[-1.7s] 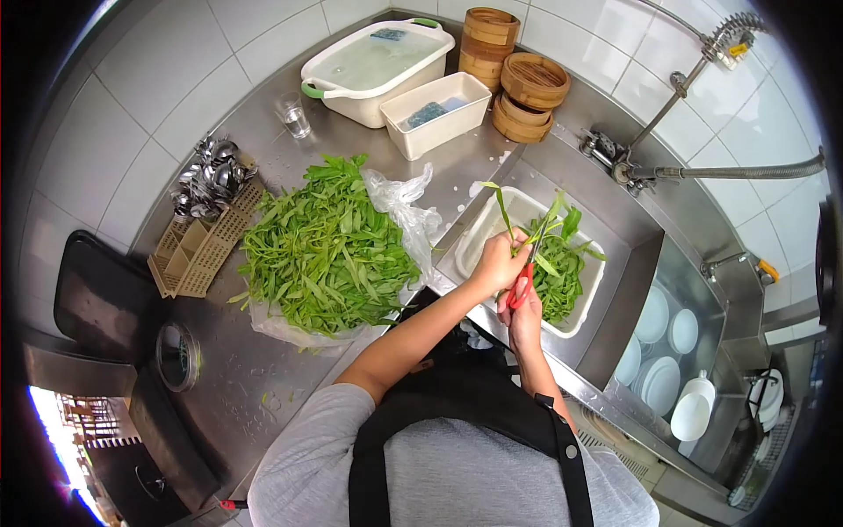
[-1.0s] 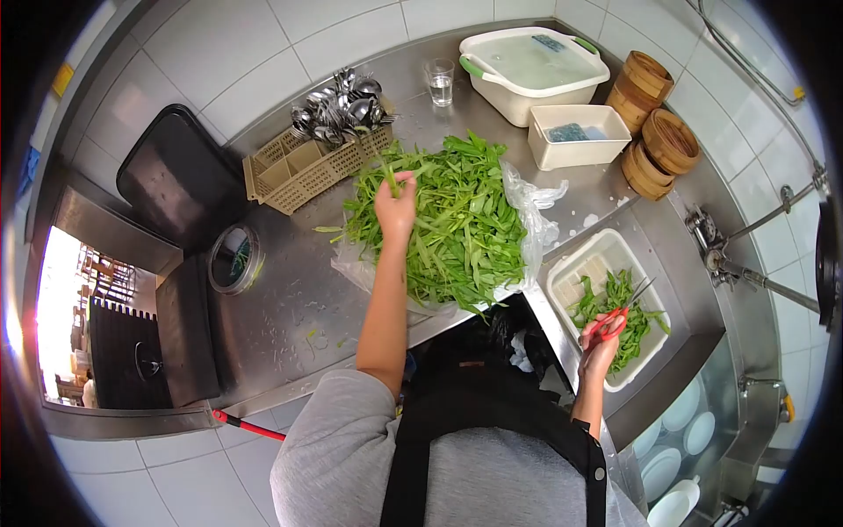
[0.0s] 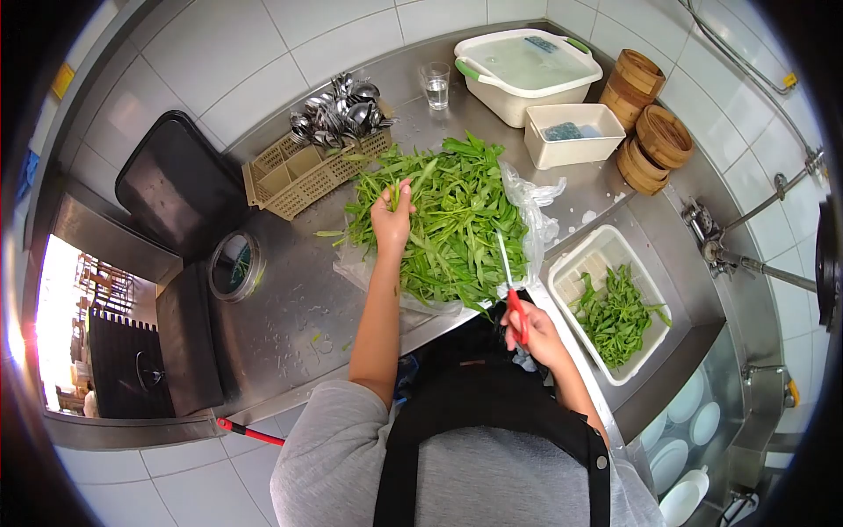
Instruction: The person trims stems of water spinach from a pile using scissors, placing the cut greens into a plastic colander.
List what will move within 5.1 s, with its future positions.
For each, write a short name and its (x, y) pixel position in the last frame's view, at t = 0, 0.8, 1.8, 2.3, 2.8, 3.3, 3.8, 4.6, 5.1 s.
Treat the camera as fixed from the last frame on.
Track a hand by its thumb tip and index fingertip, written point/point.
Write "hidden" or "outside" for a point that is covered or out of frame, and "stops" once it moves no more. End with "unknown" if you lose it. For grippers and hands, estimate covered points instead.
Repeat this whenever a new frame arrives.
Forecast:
red-handled scissors: (512, 295) (495, 273) (550, 288) (602, 284) (613, 302) (604, 293) (616, 306) (591, 247) (548, 248)
bunch of water spinach stems: (396, 194) (417, 190) (453, 196) (474, 193) (476, 194) (570, 230) (604, 242) (364, 199) (324, 266)
left hand: (410, 190)/(410, 186) (433, 191)/(435, 198) (475, 202)/(470, 204) (481, 205)/(472, 197) (494, 202)/(490, 202) (581, 243)/(571, 234) (590, 248)/(590, 238) (386, 212)/(378, 210) (331, 265)/(330, 271)
right hand: (511, 315)/(507, 322) (492, 295)/(492, 300) (551, 310)/(544, 317) (599, 306)/(584, 310) (617, 310)/(594, 317) (595, 310)/(589, 315) (610, 321)/(602, 329) (573, 255)/(580, 258) (543, 259)/(547, 250)

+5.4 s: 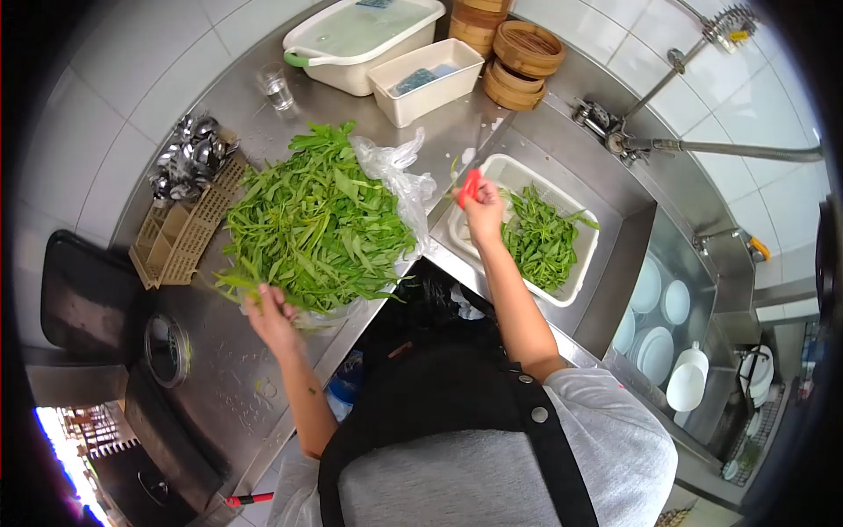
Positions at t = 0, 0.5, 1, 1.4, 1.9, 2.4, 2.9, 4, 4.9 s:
red-handled scissors: (473, 177) (276, 321) (317, 231) (345, 247) (387, 258) (380, 266) (487, 165) (538, 175) (404, 214)
bunch of water spinach stems: (246, 282) (174, 332) (145, 356) hidden hidden hidden hidden hidden hidden
bunch of water spinach stalks: hidden hidden hidden hidden (203, 200) (272, 191) (267, 202) (299, 256) (299, 230)
left hand: (263, 285)/(267, 289) (274, 299)/(286, 296) (151, 346)/(152, 361) (238, 245)/(236, 235) (198, 191)/(194, 181) (243, 206)/(233, 195) (237, 227)/(227, 216) (265, 274)/(252, 267) (288, 261)/(270, 261)
right hand: (453, 196)/(460, 187) (294, 328)/(278, 316) (308, 265)/(315, 241) (337, 280)/(345, 262) (374, 291)/(385, 272) (382, 297)/(383, 280) (462, 182)/(475, 184) (513, 189)/(524, 178) (377, 229)/(390, 208)

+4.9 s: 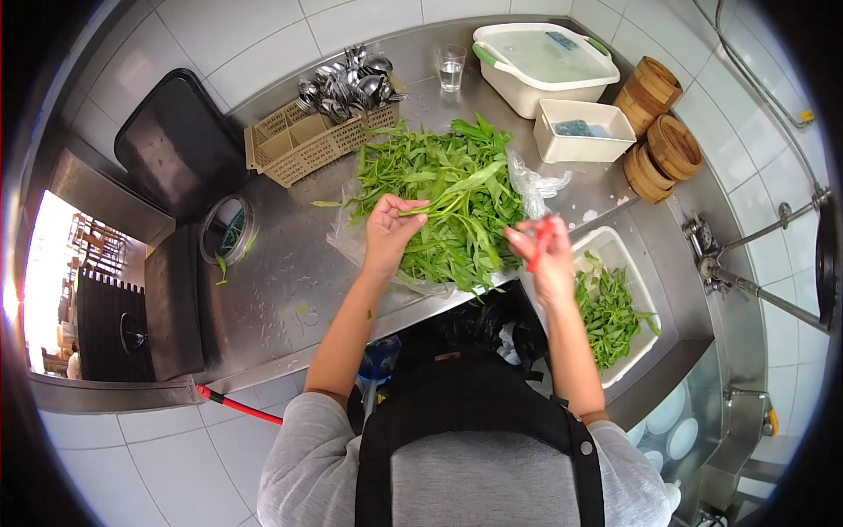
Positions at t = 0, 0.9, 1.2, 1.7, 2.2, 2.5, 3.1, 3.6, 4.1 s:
red-handled scissors: (544, 235) (560, 161) (524, 168) (562, 155) (602, 170) (579, 176) (607, 283) (618, 335) (623, 347)
bunch of water spinach stalks: (448, 198) (428, 185) (424, 172) (362, 153) (403, 163) hidden hidden hidden hidden
curved water spinach sprig: hidden hidden hidden (505, 168) (542, 155) (524, 161) (603, 200) (643, 291) (572, 209)
left hand: (423, 217)/(407, 208) (416, 212)/(398, 212) (414, 203)/(399, 208) (369, 192)/(360, 196) (394, 185)/(385, 185) (464, 199)/(462, 180) (576, 205)/(578, 201) (627, 288)/(630, 285) (551, 215)/(551, 209)
right hand: (517, 234)/(534, 223) (513, 168)/(540, 154) (484, 171)/(514, 155) (513, 176)/(542, 158) (551, 176)/(581, 164) (534, 177)/(563, 170) (596, 293)/(589, 309) (615, 333)/(597, 354) (631, 337)/(612, 356)

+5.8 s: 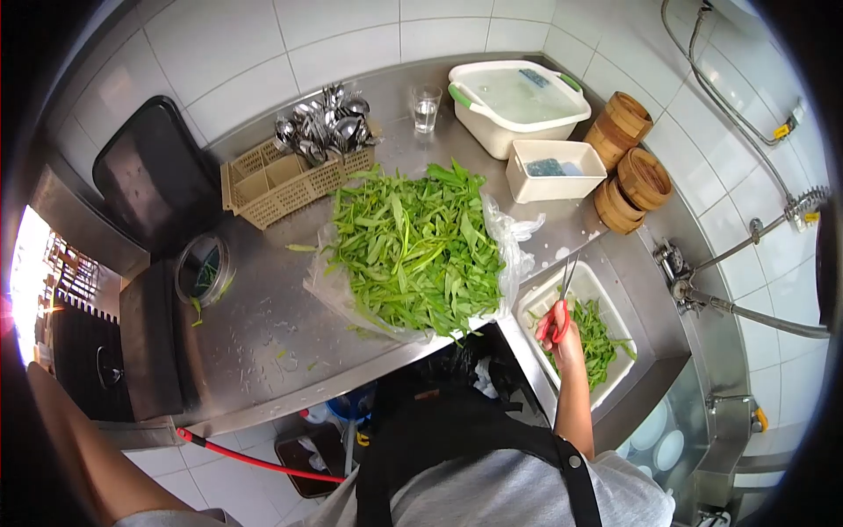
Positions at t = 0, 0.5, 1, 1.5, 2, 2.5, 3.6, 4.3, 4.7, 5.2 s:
red-handled scissors: hidden hidden hidden hidden hidden hidden hidden (514, 320) (566, 312) (579, 363)
leafy water spinach stalk: hidden hidden hidden hidden hidden hidden hidden (452, 225) (578, 256) (595, 309)

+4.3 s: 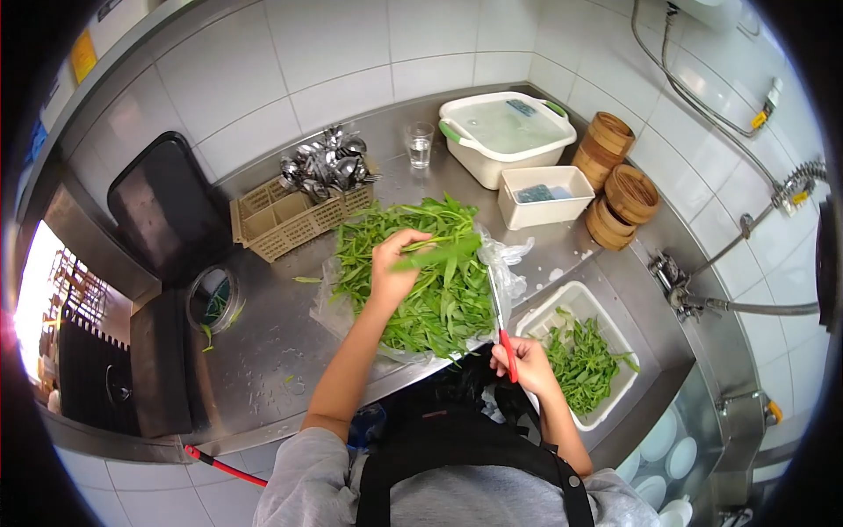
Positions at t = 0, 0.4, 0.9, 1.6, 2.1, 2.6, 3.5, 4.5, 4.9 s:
red-handled scissors: (503, 335) (554, 325) (574, 375) (592, 369) (570, 337) (565, 341) (558, 321) (509, 271) (466, 304)
leafy water spinach stalk: (441, 250) (559, 271) (586, 322) (284, 287) (221, 319) hidden hidden hidden hidden
handful of water spinach stalks: hidden hidden hidden hidden hidden hidden hidden (428, 212) (407, 213)
left hand: (429, 247)/(425, 237) (536, 269)/(537, 260) (568, 327)/(572, 323) (290, 296)/(282, 294) (228, 332)/(210, 331) (288, 282)/(291, 274) (328, 252)/(330, 246) (412, 231)/(413, 225) (420, 233)/(422, 220)
right hand: (492, 350)/(493, 361) (542, 335)/(536, 353) (573, 369)/(562, 390) (600, 356)/(582, 374) (576, 330)/(558, 350) (573, 331)/(554, 351) (560, 316)/(545, 336) (496, 275)/(489, 298) (463, 313)/(466, 339)

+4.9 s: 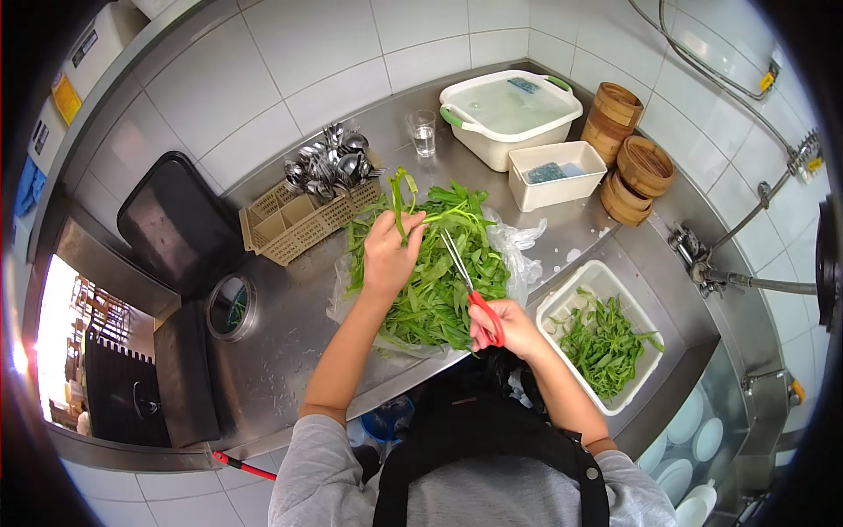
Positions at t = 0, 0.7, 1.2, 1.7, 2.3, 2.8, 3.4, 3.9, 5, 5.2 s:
red-handled scissors: (474, 296) (598, 341) (619, 360) (570, 324) (613, 340) (605, 347) (607, 360) (611, 337) (535, 331) (509, 324)
handful of water spinach stalks: (406, 208) (611, 299) (445, 181) (473, 162) (605, 250) (597, 273) (588, 303) (230, 290) hidden hidden
water spinach stalk: hidden hidden hidden hidden hidden hidden hidden hidden (414, 206) (467, 233)
left hand: (421, 227)/(421, 214) (597, 309)/(593, 308) (454, 210)/(434, 205) (491, 182)/(474, 182) (603, 248)/(596, 248) (602, 270)/(595, 271) (594, 306)/(586, 303) (230, 293)/(226, 297) (403, 230)/(399, 225) (451, 247)/(450, 243)
right hand: (472, 307)/(477, 333) (596, 338)/(584, 357) (623, 349)/(609, 365) (581, 327)/(554, 355) (634, 342)/(601, 371) (625, 347)/(597, 379) (618, 347)/(601, 366) (622, 327)/(601, 346) (525, 338)/(519, 353) (500, 340)/(500, 354)

